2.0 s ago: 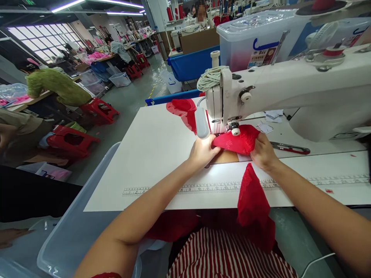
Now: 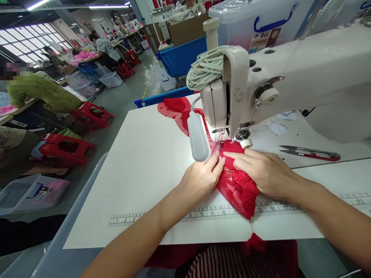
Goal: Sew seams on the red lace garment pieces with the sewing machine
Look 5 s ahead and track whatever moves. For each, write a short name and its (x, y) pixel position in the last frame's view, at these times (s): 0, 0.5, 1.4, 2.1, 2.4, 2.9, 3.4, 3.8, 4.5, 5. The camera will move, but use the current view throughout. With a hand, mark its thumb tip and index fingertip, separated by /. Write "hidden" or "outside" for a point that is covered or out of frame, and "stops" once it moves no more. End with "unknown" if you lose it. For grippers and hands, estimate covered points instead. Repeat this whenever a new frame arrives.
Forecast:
red lace garment piece: (237, 179) (236, 180) (235, 177) (235, 178) (235, 177) (235, 158) (242, 157) stops
left hand: (209, 167)/(222, 158) (207, 166)/(221, 159) (209, 164)/(221, 157) (209, 166)/(221, 159) (215, 170)/(222, 158) (208, 151)/(212, 158) (232, 167)/(228, 160) (219, 160)/(222, 166) (223, 169)/(223, 168) (224, 162)/(218, 166)
right hand: (243, 168)/(231, 166) (246, 167)/(232, 164) (243, 163)/(232, 164) (246, 164)/(233, 166) (244, 164)/(234, 167) (241, 162)/(240, 169) (248, 155)/(254, 170) (249, 156)/(256, 167) (246, 153)/(251, 158) (247, 155)/(254, 165)

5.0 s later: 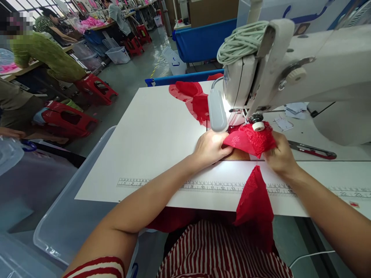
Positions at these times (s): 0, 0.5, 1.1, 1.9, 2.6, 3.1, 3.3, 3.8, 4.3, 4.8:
red lace garment piece: (250, 139) (250, 138) (240, 157) (238, 160) (238, 157) stops
left hand: (229, 146)/(223, 148) (232, 148)/(225, 148) (223, 142)/(220, 151) (219, 147)/(227, 144) (218, 145)/(227, 141) (217, 146)/(228, 141) (218, 146)/(227, 142) (218, 145)/(227, 141) (220, 149)/(225, 147) (224, 154)/(231, 159)
right hand: (254, 137)/(259, 147) (254, 137)/(259, 147) (247, 154)/(239, 158) (250, 152)/(236, 149) (251, 151)/(237, 150) (252, 149)/(239, 152) (253, 149)/(241, 152) (255, 147)/(240, 149) (254, 149)/(237, 143) (256, 156)/(232, 148)

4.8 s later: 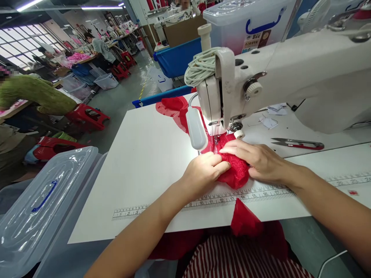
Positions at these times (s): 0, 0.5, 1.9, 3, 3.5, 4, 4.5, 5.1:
red lace garment piece: (232, 164) (231, 157) (234, 140) (232, 159) (229, 162) stops
left hand: (216, 165)/(224, 169) (218, 166)/(224, 168) (219, 146)/(214, 151) (212, 158)/(216, 163) (216, 163)/(219, 158) (210, 162)/(218, 155) (209, 160)/(217, 153) (208, 159)/(217, 151)
right hand: (248, 161)/(223, 157) (247, 154)/(235, 161) (246, 138)/(241, 136) (245, 156)/(231, 155) (246, 159)/(229, 162) (244, 159)/(226, 159) (244, 158)/(226, 158) (245, 155)/(225, 153)

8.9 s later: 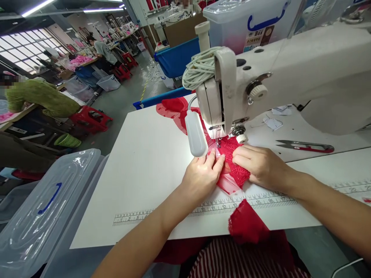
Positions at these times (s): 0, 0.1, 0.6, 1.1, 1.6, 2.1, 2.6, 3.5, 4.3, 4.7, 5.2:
red lace garment piece: (231, 164) (231, 164) (229, 161) (229, 161) (229, 161) (222, 162) (224, 160) (226, 153) (225, 153) (226, 152) (227, 157)
left hand: (213, 165)/(222, 155) (213, 164)/(222, 155) (212, 163)/(220, 154) (212, 163)/(220, 152) (218, 171)/(220, 151) (188, 129)/(186, 119) (220, 176)/(225, 178) (230, 159)/(215, 170) (224, 161)/(219, 162) (220, 156)/(218, 163) (217, 161)/(218, 164)
right hand: (253, 165)/(242, 171) (253, 165)/(242, 171) (252, 162)/(239, 168) (251, 160)/(238, 167) (252, 160)/(237, 166) (253, 161)/(236, 165) (240, 168)/(229, 164) (249, 154)/(237, 156) (234, 158)/(243, 168) (233, 157)/(242, 168) (241, 163)/(230, 160)

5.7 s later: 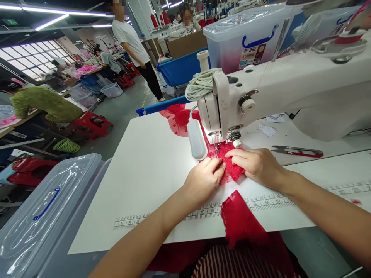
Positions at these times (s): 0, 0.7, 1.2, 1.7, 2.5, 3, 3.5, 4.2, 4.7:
red lace garment piece: (227, 162) (228, 163) (227, 162) (226, 160) (225, 158) (223, 152) (222, 151) (222, 151) (224, 156)
left hand: (223, 173)/(224, 166) (237, 198)/(224, 164) (234, 192)/(222, 162) (238, 197)/(222, 162) (231, 184)/(221, 162) (214, 155)/(219, 159) (216, 159)/(218, 163) (219, 160)/(216, 164) (214, 163)/(217, 169)
right hand: (247, 160)/(237, 167) (247, 162)/(229, 161) (240, 161)/(229, 160) (243, 159)/(232, 163) (240, 158)/(237, 168) (228, 161)/(227, 163) (227, 159)/(225, 162) (227, 156)/(229, 164) (242, 160)/(231, 163)

